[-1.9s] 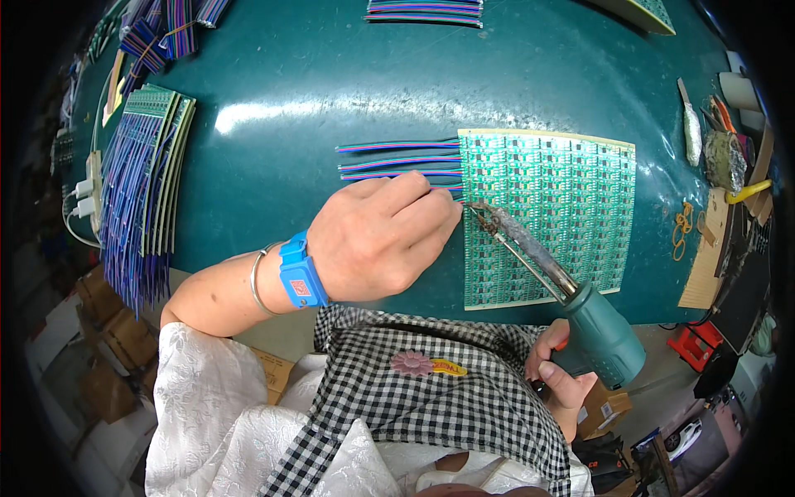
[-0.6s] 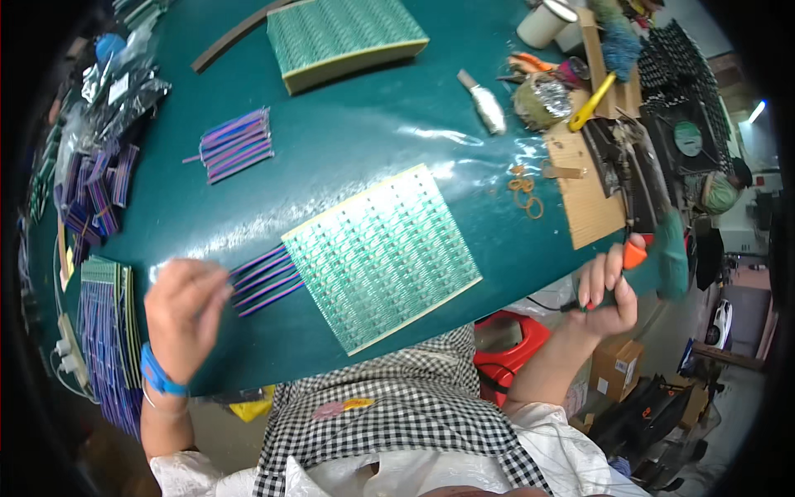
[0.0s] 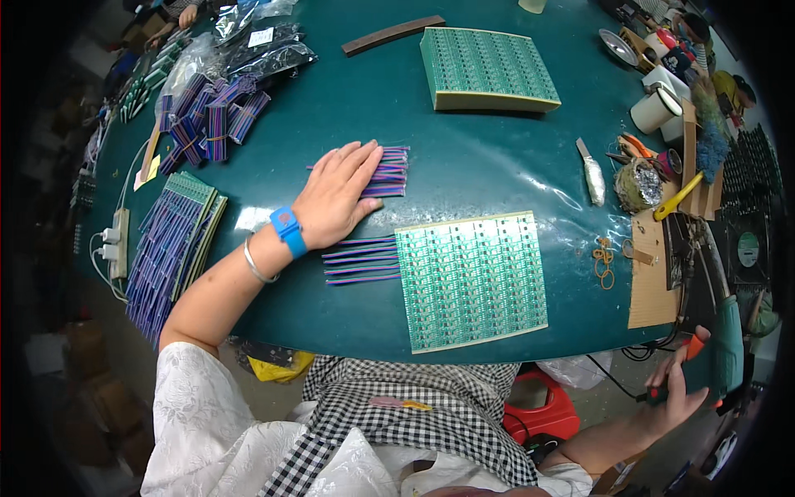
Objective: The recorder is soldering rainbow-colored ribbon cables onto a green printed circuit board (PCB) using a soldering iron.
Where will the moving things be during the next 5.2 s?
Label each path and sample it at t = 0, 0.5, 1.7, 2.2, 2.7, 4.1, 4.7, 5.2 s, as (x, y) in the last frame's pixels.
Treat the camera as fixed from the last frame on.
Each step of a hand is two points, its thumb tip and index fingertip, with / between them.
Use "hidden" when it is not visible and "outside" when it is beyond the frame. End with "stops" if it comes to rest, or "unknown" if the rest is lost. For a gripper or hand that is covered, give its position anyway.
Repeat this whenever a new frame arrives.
green soldering gun: (727, 326) (584, 313) (528, 345) (537, 343) (529, 346) (531, 353) (544, 350) (560, 338)
pile of loose ribbon cables: (383, 171) (391, 175) (369, 183) stops
rainbow ribbon cable: hidden (396, 201) (406, 282) (406, 281) (407, 280) (406, 281) stops
left hand: (372, 204)/(380, 148) (387, 195)/(382, 190) (380, 301)/(400, 285) (382, 304)/(401, 283) (377, 308)/(399, 283) (374, 313)/(399, 284) (374, 314)/(398, 284) (373, 290)/(380, 274)
right hand: (675, 363)/(701, 328) (543, 367)/(562, 315) (492, 400)/(498, 364) (498, 392)/(507, 368) (490, 397)/(502, 376) (491, 402)/(502, 376) (504, 399)/(511, 363) (517, 396)/(526, 350)

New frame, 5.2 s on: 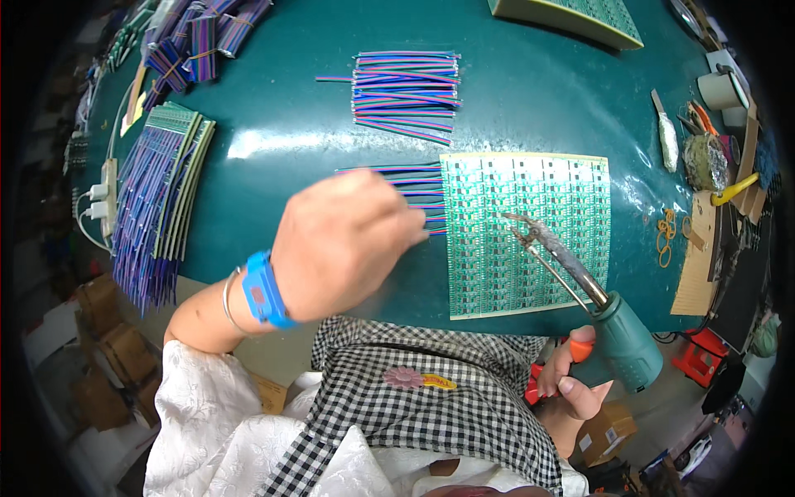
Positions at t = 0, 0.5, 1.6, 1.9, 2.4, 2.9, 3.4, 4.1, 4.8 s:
green soldering gun: (616, 321) (622, 334) (570, 332) (584, 332) (572, 335) (577, 336) (588, 335) (589, 337) (578, 340)
rainbow ribbon cable: hidden (449, 156) (444, 235) stops
left hand: (403, 238)/(416, 219) (419, 180)/(436, 160) (413, 258)/(439, 242) (411, 260)/(439, 241) (413, 261)/(441, 242) (410, 266)/(440, 241) (409, 272)/(438, 241) stops
right hand: (561, 382)/(574, 325) (566, 391)/(581, 337) (522, 384)/(538, 354) (536, 385)/(547, 345) (521, 387)/(540, 358) (528, 390)/(540, 355) (538, 388)/(547, 355) (539, 389)/(549, 348) (528, 391)/(542, 357)

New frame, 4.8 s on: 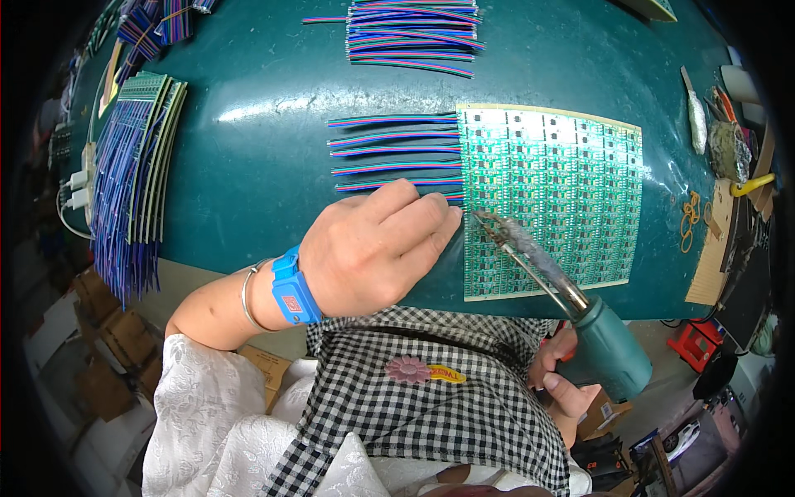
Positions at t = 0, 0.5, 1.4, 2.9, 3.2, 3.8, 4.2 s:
green soldering gun: (598, 326) (622, 323) (631, 326) (590, 323) (588, 324) (593, 327) (596, 329)
rainbow ribbon cable: hidden hidden (467, 116) (458, 215) stops
left hand: (409, 249)/(450, 211) (409, 246)/(446, 210) (422, 142)/(450, 121) (429, 242)/(453, 226) stops
right hand: (542, 378)/(558, 341) (562, 382)/(579, 323) (574, 382)/(590, 324) (536, 381)/(549, 345) (537, 376)/(553, 345) (541, 378)/(556, 345) (540, 382)/(557, 350)

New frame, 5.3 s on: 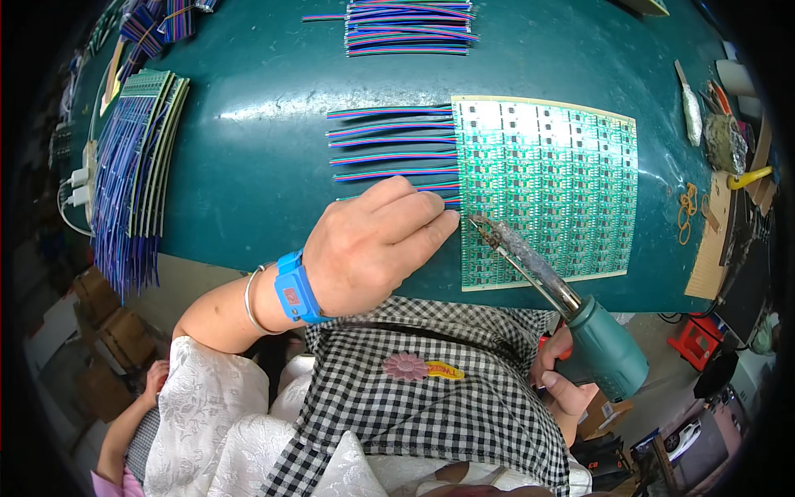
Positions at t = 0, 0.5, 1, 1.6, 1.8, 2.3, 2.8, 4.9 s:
green soldering gun: (593, 324) (610, 322) (634, 314) (638, 314) (629, 322) (597, 338) (585, 328) (587, 340)
rainbow ribbon cable: hidden hidden hidden (442, 40) (474, 129) (452, 222) stops
left hand: (416, 244)/(448, 217) (416, 244)/(448, 217) (419, 243)/(438, 224) (439, 40)/(442, 31) (436, 136)/(465, 124) (418, 238)/(454, 227) (418, 239)/(451, 226) (408, 249)/(445, 228)
right hand: (541, 376)/(551, 352) (554, 378)/(566, 333) (577, 374)/(589, 313) (582, 371)/(599, 313) (574, 380)/(589, 320) (545, 393)/(561, 337) (532, 379)/(544, 346) (530, 381)/(547, 358)

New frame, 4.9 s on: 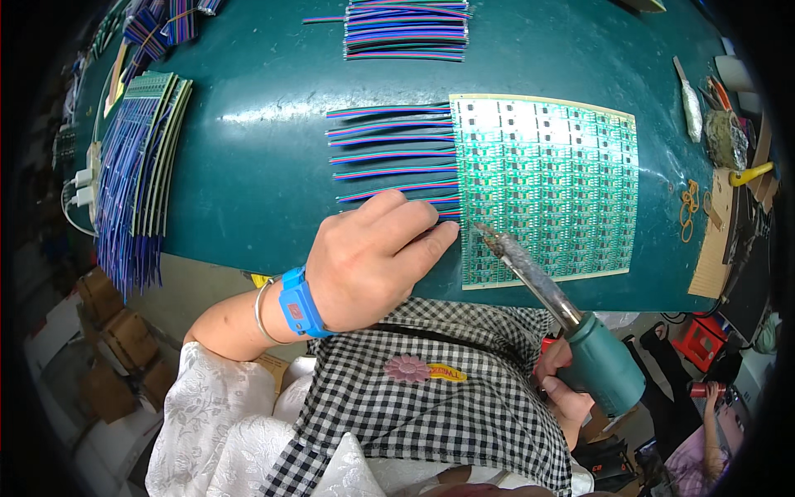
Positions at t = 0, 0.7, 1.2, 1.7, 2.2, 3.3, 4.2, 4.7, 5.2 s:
green soldering gun: (590, 340) (577, 349) (610, 337) (634, 327) (627, 323) (580, 344) (575, 352) (585, 351) (587, 348)
rainbow ribbon cable: hidden hidden hidden (454, 59) (450, 72) (456, 233) stops
left hand: (410, 248)/(447, 227) (412, 257)/(448, 229) (407, 262)/(441, 230) (428, 66)/(431, 52) (431, 74)/(432, 58) (417, 257)/(452, 239) stops
right hand: (532, 382)/(550, 359) (525, 385)/(541, 356) (556, 390)/(574, 328) (574, 379)/(595, 319) (572, 379)/(587, 322) (520, 391)/(536, 353) (521, 388)/(540, 356) (533, 388)/(550, 354) (529, 389)/(545, 358)

